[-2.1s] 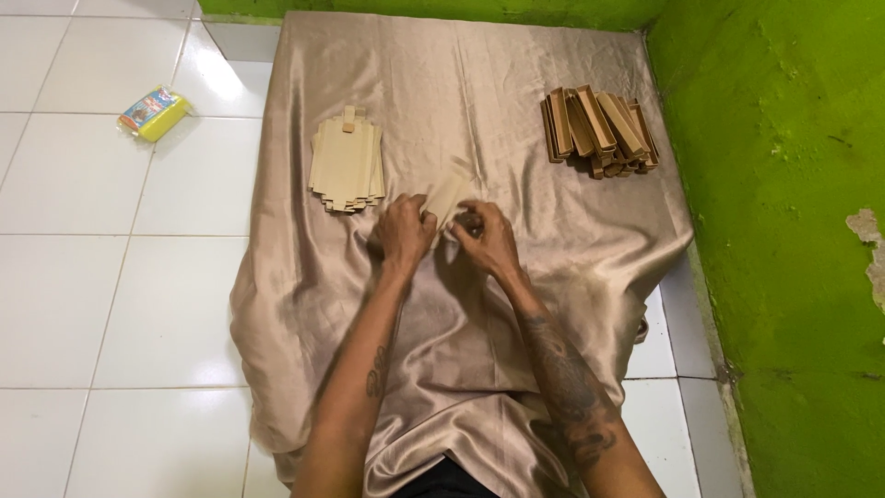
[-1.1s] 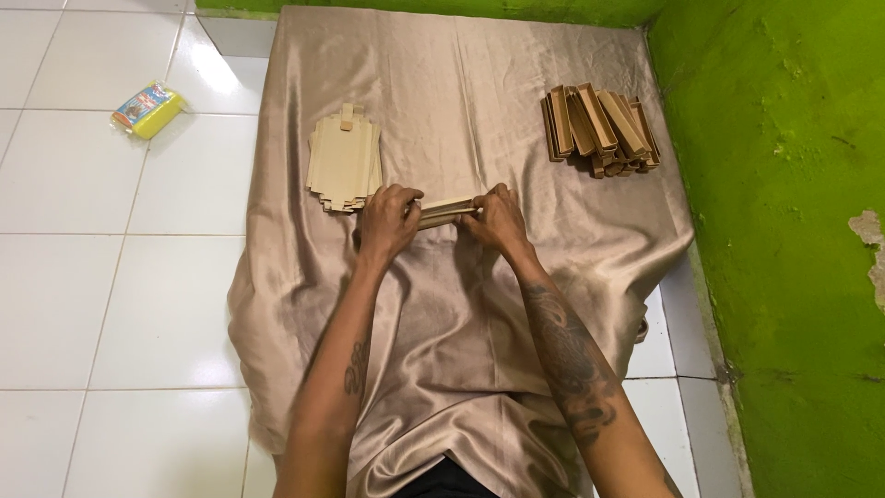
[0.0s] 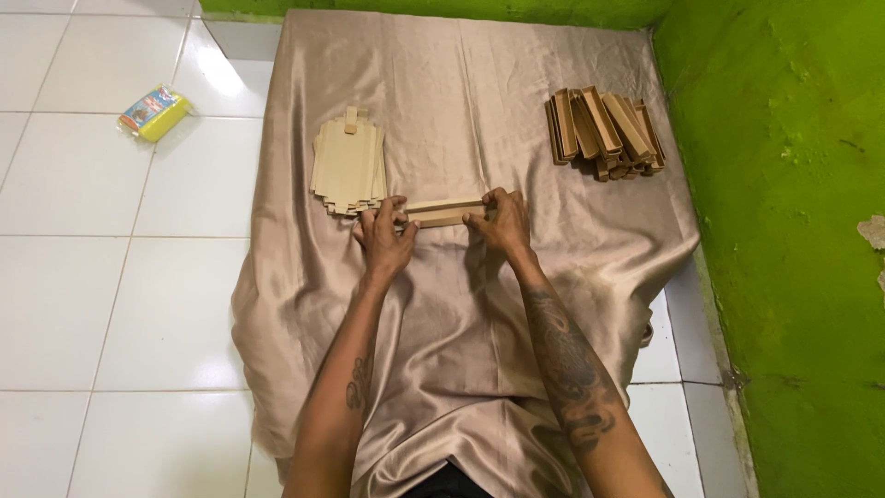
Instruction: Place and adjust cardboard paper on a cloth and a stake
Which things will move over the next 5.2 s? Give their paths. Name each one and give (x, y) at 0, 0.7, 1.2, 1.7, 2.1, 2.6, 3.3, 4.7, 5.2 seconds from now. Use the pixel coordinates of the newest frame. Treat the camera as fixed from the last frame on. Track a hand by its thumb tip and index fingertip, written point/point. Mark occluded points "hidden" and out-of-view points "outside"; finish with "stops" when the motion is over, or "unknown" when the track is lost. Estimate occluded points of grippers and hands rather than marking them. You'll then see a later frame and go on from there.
left hand: (418, 224)/(405, 203) (413, 224)/(393, 210) (414, 221)/(400, 201) (430, 234)/(434, 222) (435, 241)/(432, 221) (452, 255)/(417, 223) (446, 247)/(404, 213) (418, 233)/(409, 197) (417, 231)/(419, 224)
right hand: (467, 222)/(484, 205) (470, 215)/(478, 219) (462, 216)/(481, 201) (449, 235)/(438, 221) (447, 237)/(438, 220) (466, 238)/(457, 217) (464, 231)/(467, 197) (472, 216)/(462, 194) (464, 229)/(466, 223)

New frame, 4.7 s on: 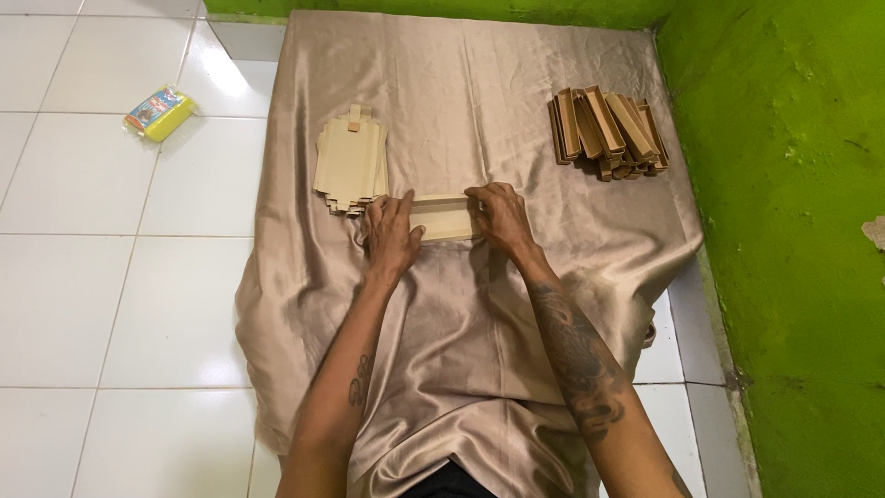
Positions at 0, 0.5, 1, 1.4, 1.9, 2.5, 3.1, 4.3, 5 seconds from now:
left hand: (421, 232)/(412, 195) (420, 230)/(422, 223) (410, 210)/(416, 201) (417, 220)/(417, 221) (410, 215)/(418, 213) (421, 213)/(431, 216) (441, 248)/(417, 214) (420, 251)/(418, 217) (424, 242)/(419, 220)
right hand: (476, 215)/(465, 193) (467, 228)/(469, 222) (470, 200)/(467, 196) (463, 217)/(461, 211) (466, 212)/(465, 208) (453, 207)/(447, 212) (466, 225)/(461, 217) (473, 223)/(472, 201) (474, 211)/(476, 201)

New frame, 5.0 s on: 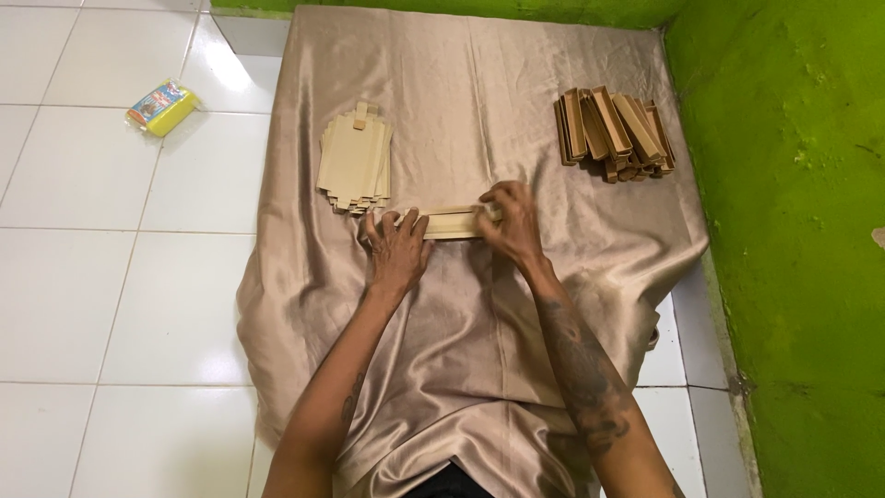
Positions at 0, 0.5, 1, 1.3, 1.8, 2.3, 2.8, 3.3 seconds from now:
left hand: (429, 243)/(425, 221) (419, 224)/(422, 218) (422, 225)/(424, 220) (425, 228)/(422, 222) (425, 235)/(428, 232) (433, 241)/(428, 236) (437, 244)/(432, 236) (438, 248)/(428, 238)
right hand: (481, 213)/(482, 203) (467, 219)/(466, 212) (470, 217)/(467, 211) (470, 230)/(467, 224) (466, 232)/(462, 230) (456, 241)/(441, 231) (458, 245)/(439, 229) (456, 248)/(440, 231)

